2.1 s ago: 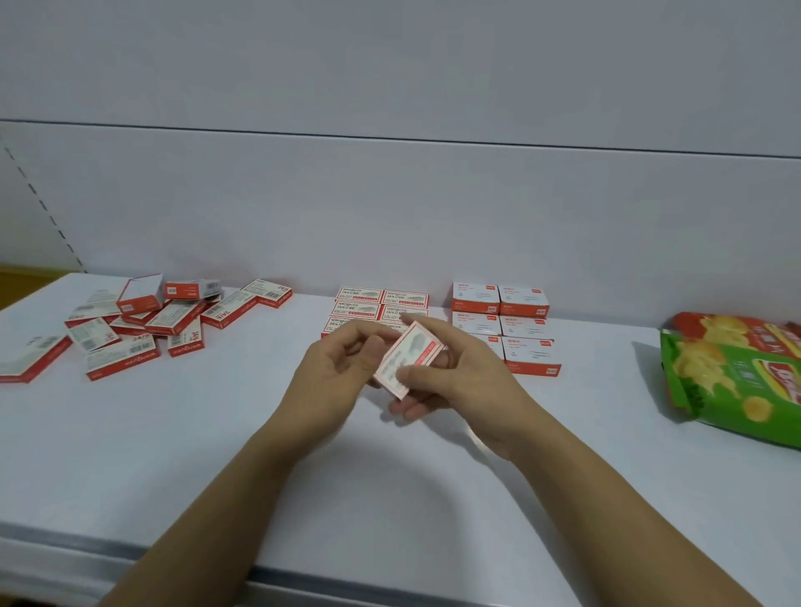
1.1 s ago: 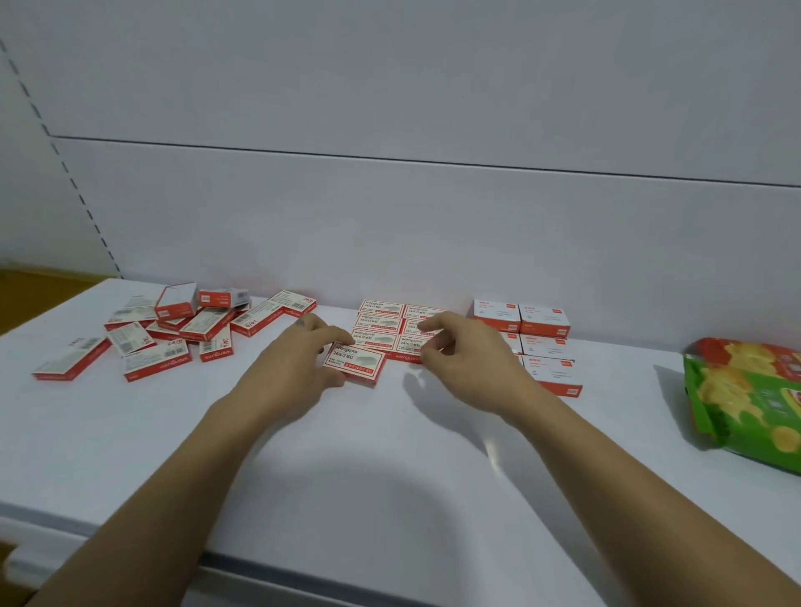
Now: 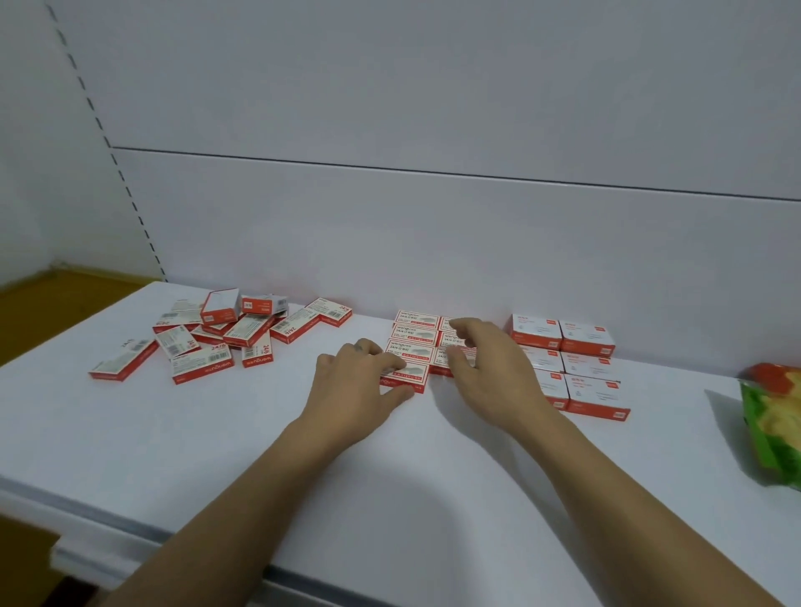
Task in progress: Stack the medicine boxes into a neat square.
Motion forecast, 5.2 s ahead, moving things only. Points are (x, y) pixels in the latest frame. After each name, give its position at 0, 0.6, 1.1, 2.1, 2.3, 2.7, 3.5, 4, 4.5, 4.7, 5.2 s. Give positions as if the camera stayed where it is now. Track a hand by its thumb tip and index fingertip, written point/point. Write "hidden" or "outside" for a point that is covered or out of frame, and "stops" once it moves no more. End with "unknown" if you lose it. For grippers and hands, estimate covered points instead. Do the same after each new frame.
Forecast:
thick white box with red sides: (264, 305) (264, 305) (257, 304) (367, 300) (434, 306) (530, 336) (562, 355) (543, 352) (534, 354) (536, 351) (541, 349)
left hand: (414, 379)/(403, 352) (275, 360)/(253, 328) (207, 350)/(180, 317) (363, 329)/(330, 265) (434, 343)/(413, 279) (517, 360)/(526, 315) (587, 405)/(570, 342) (538, 373)/(534, 320) (531, 362)/(527, 330) (538, 360)/(532, 331) (540, 350)/(529, 328)
right hand: (450, 342)/(448, 318) (306, 345)/(310, 300) (245, 317)/(260, 287) (386, 291)/(376, 279) (458, 300)/(441, 286) (558, 330)/(546, 317) (588, 346)/(572, 324) (569, 355)/(566, 327) (634, 337)/(629, 318) (627, 337)/(624, 317) (607, 347)/(599, 326)

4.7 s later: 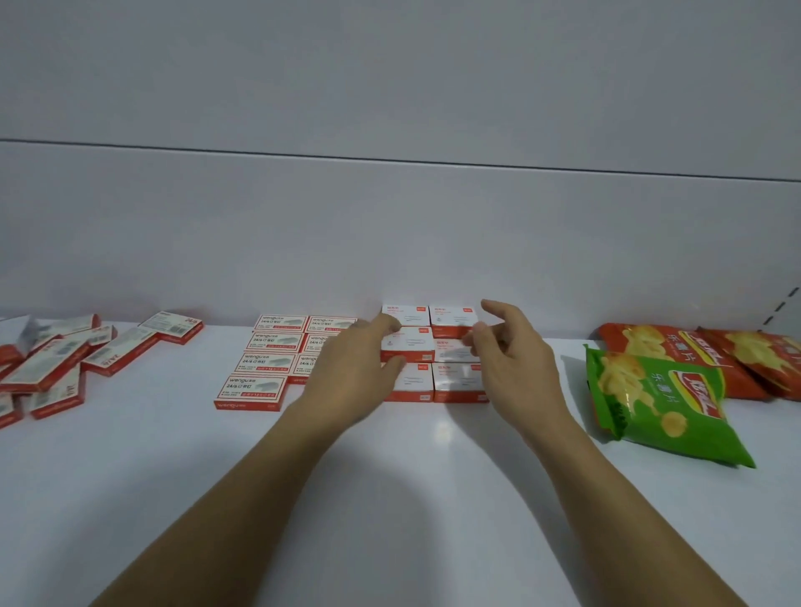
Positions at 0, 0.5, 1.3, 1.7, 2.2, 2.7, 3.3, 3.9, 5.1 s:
thick white box with red sides: (12, 338) (12, 338) (12, 338) (12, 338) (12, 338) (12, 338) (4, 336) (55, 346) (369, 336)
left hand: (405, 354)/(399, 324) (406, 343)/(396, 321) (360, 351)/(344, 305) (262, 402)/(222, 357) (256, 398)/(237, 366) (71, 399)/(27, 356) outside outside (356, 363)/(340, 322)
right hand: (480, 321)/(478, 300) (463, 334)/(457, 312) (400, 372)/(414, 325) (310, 371)/(317, 324) (272, 392)/(278, 342) (121, 389)/(131, 331) outside (12, 373)/(7, 294) (369, 363)/(389, 295)

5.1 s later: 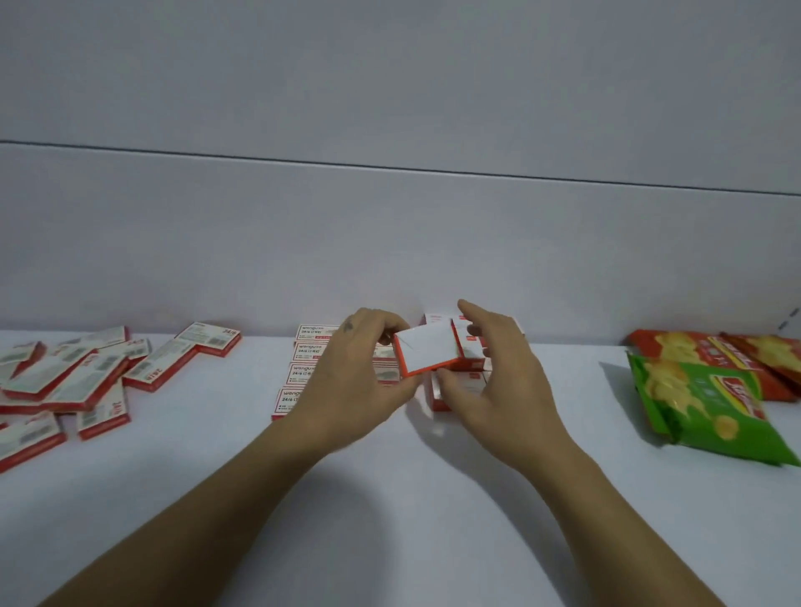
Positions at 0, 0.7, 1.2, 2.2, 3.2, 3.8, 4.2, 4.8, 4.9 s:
thick white box with red sides: (427, 347) (438, 357) (431, 362) (519, 333) (507, 353) stops
left hand: (423, 374)/(410, 333) (442, 390)/(427, 338) (437, 393)/(420, 335) (440, 386)/(426, 324) (440, 392)/(427, 341) (366, 346)/(351, 290) (156, 374)/(124, 314) outside outside
right hand: (438, 374)/(457, 306) (456, 347)/(424, 343) (459, 362)/(449, 340) (527, 351)/(522, 309) (504, 359)/(509, 338) (385, 343)/(397, 263) (193, 384)/(192, 299) (47, 417)/(90, 369) (49, 415)/(90, 371)

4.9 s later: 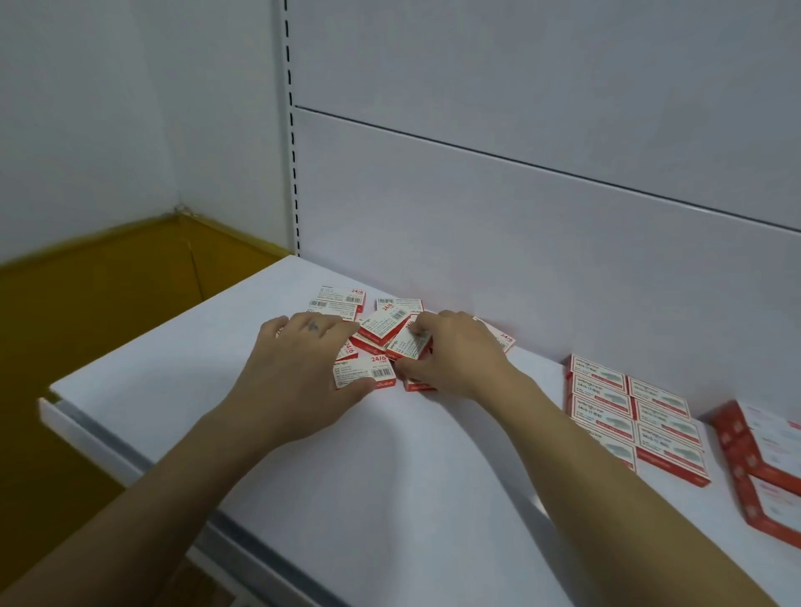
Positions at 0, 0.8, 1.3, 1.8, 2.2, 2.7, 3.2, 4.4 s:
flat red-and-white box: (409, 340) (594, 352) (632, 376) (585, 368) (570, 387) (597, 360) (589, 380) (700, 484)
left hand: (380, 377)/(357, 318) (550, 371)/(559, 304) (586, 391)/(603, 332) (575, 372)/(580, 366) (572, 352)/(570, 366) (581, 369)/(583, 355) (585, 369)/(589, 355) (611, 473)/(609, 441)
right hand: (391, 361)/(412, 334) (571, 383)/(607, 314) (605, 407)/(654, 328) (614, 348)/(577, 365) (591, 394)/(583, 368) (603, 380)/(625, 391) (617, 375)/(610, 354) (704, 507)/(699, 462)

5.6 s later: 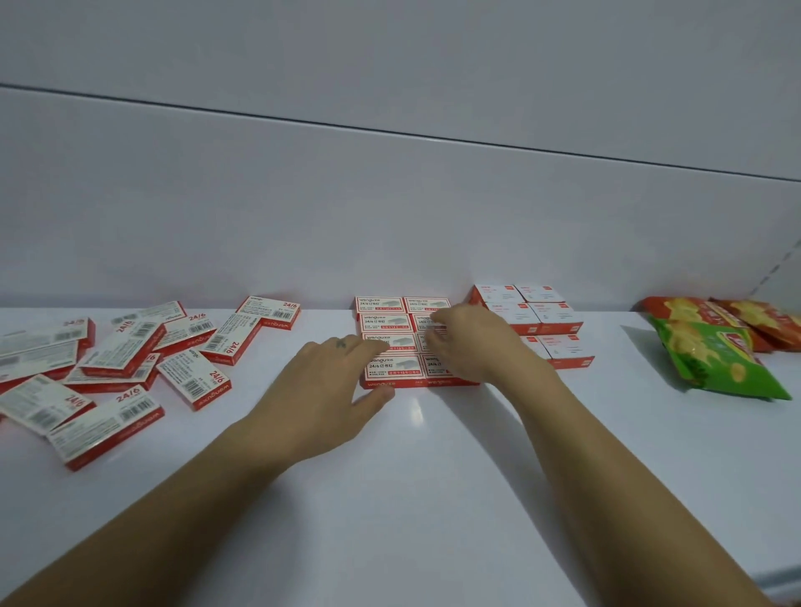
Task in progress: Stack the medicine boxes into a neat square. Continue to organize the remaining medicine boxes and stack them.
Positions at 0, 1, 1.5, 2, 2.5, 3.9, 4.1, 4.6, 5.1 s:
flat red-and-white box: (194, 377) (194, 377) (194, 376) (194, 374) (192, 370) (493, 311) (493, 324) (505, 342) (513, 322)
left hand: (398, 383)/(392, 333) (396, 388)/(392, 341) (325, 346)/(320, 296) (122, 416)/(95, 340) (99, 448)/(73, 374) (499, 336)/(494, 305) (500, 345)/(500, 310) (524, 360)/(518, 320) (513, 333)/(502, 297)
right hand: (429, 327)/(439, 335) (415, 328)/(430, 337) (356, 326)/(360, 267) (170, 407)/(182, 362) (162, 386)/(195, 347) (524, 326)/(524, 272) (513, 345)/(522, 289) (515, 350)/(512, 339) (534, 332)/(525, 306)

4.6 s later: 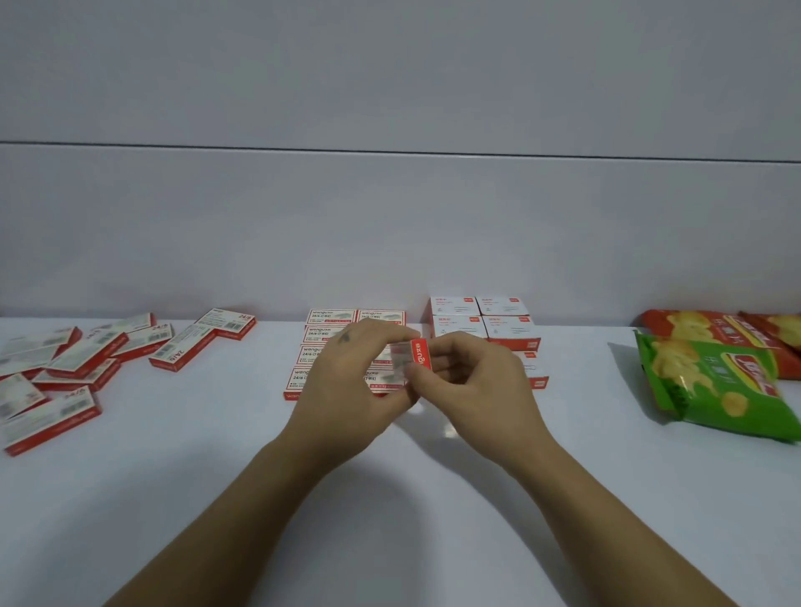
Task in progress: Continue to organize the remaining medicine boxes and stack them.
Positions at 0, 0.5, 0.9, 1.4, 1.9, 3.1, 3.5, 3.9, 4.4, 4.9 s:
flat red-and-white box: (411, 358) (418, 337) (391, 382) (423, 348) (371, 320) (335, 313) stops
left hand: (422, 377)/(416, 334) (398, 349)/(392, 310) (385, 343)/(399, 338) (415, 373)/(404, 320) (360, 339)/(365, 301) (328, 313)/(326, 303) (307, 318)/(301, 285) (181, 343)/(170, 299) (120, 368)/(107, 314) (122, 375)/(116, 318)
right hand: (406, 366)/(409, 355) (442, 348)/(429, 319) (399, 378)/(396, 352) (429, 358)/(422, 344) (398, 336)/(398, 317) (357, 315)/(364, 291) (322, 314)/(340, 264) (219, 343)/(233, 290) (144, 367)/(171, 341) (159, 366)/(188, 328)

